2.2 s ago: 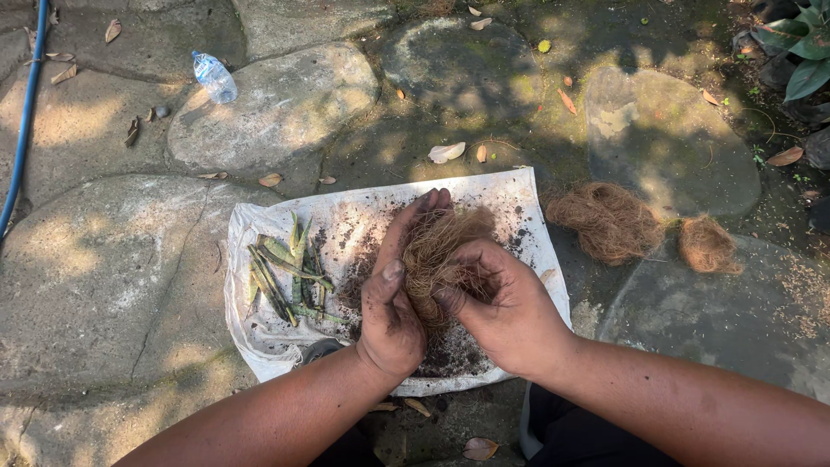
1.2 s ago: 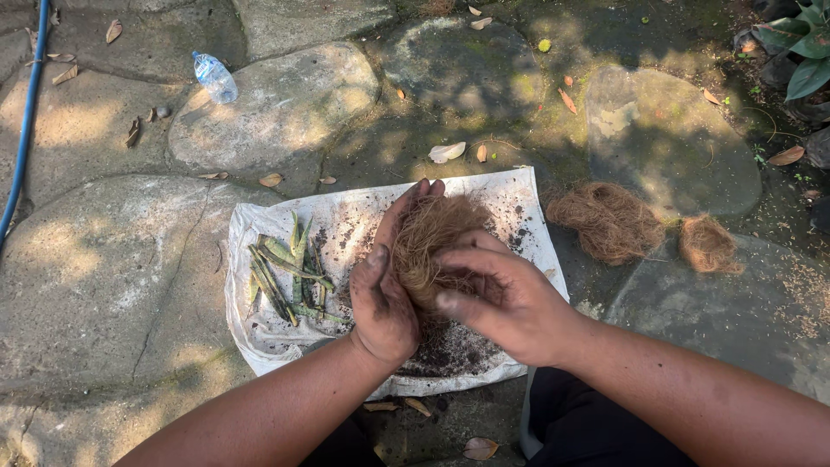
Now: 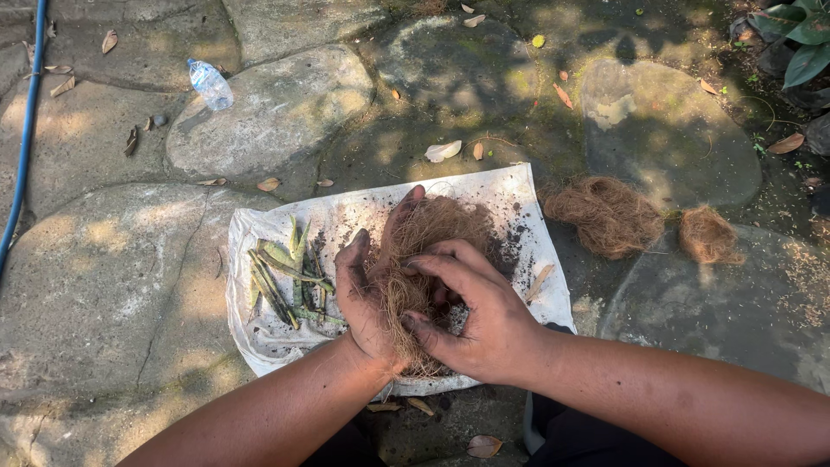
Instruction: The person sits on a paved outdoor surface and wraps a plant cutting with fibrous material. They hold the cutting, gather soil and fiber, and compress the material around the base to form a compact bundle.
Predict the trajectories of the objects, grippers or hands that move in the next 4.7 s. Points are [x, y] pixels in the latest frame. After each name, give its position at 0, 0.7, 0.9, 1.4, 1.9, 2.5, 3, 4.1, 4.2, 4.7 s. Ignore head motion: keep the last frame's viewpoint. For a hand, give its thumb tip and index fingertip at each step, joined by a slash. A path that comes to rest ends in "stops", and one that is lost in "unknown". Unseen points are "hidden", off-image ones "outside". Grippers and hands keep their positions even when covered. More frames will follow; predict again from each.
brown coconut fiber wad: [418, 275] [432, 267] [443, 286] [440, 280] [386, 239] [390, 246] [389, 245] [395, 274] [395, 277] [405, 284]
snake plant cutting with soil ball: hidden hidden hidden hidden hidden hidden hidden [467, 218] [464, 218] [449, 221]
left hand: [357, 234]/[421, 195] [373, 234]/[427, 180] [419, 282]/[435, 212] [429, 278]/[445, 221] [326, 207]/[406, 156] [313, 185]/[415, 176] [308, 188]/[414, 172] [369, 200]/[441, 218] [373, 198]/[450, 216] [371, 201]/[445, 230]
right hand: [411, 328]/[414, 262] [472, 244]/[474, 187] [455, 268]/[457, 203] [437, 323]/[447, 211] [553, 138]/[535, 134] [450, 277]/[472, 270] [473, 225]/[486, 213] [476, 260]/[471, 216] [473, 264]/[468, 218] [452, 274]/[472, 205]

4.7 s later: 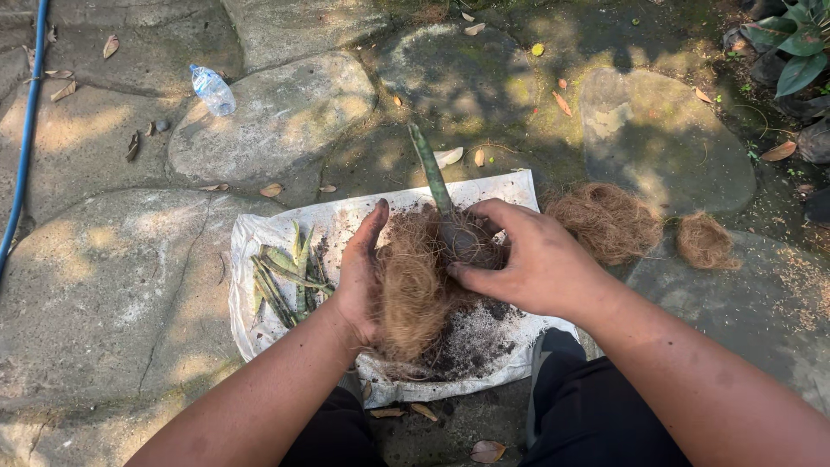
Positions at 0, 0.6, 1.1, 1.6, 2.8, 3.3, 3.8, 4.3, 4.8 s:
brown coconut fiber wad: [411, 285] [403, 278] [434, 240] [437, 231] [427, 234] [424, 268] [434, 271] [427, 264] [445, 276]
snake plant cutting with soil ball: [454, 223] [402, 226] [406, 214] [400, 201] [397, 212] [407, 217] [427, 219] [427, 217] [437, 231]
left hand: [376, 203]/[450, 231] [352, 213]/[427, 221] [350, 202]/[410, 206] [395, 199]/[417, 199] [365, 233]/[418, 228] [369, 228]/[414, 220] [385, 229]/[429, 219] [385, 250]/[445, 237] [395, 244]/[433, 227]
right hand: [457, 276]/[476, 207] [430, 337]/[427, 241] [450, 237]/[442, 225] [478, 203]/[475, 195] [396, 366]/[401, 258] [442, 338]/[441, 209] [449, 327]/[455, 212] [430, 326]/[453, 212] [440, 314]/[452, 201]

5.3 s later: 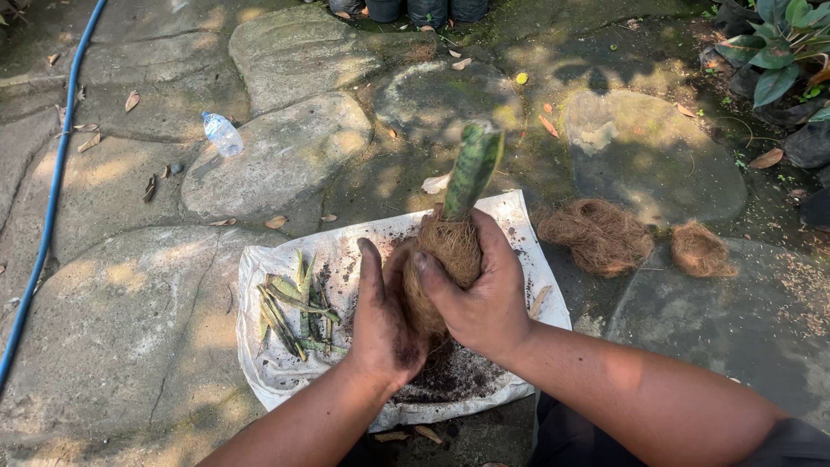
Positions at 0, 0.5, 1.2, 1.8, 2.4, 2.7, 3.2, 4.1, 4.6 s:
brown coconut fiber wad: [442, 266] [437, 287] [438, 289] [445, 303] [443, 271] [430, 290] [432, 281] [435, 279] [435, 266]
snake plant cutting with soil ball: [453, 228] [451, 255] [447, 260] [455, 272] [457, 249] [439, 269] [438, 254] [448, 246] [447, 243]
left hand: [363, 248]/[433, 240] [400, 252]/[444, 253] [414, 263]/[459, 274] [420, 261]/[451, 267] [400, 250]/[441, 245] [408, 259]/[451, 265] [411, 256]/[449, 258] [410, 253]/[453, 255] [396, 252]/[433, 251]
right hand: [423, 262]/[438, 222] [410, 308]/[417, 242] [414, 317]/[414, 253] [417, 332]/[412, 283] [405, 281]/[416, 252] [410, 313]/[405, 271] [412, 301]/[407, 259] [414, 295]/[411, 254] [402, 283]/[408, 244]

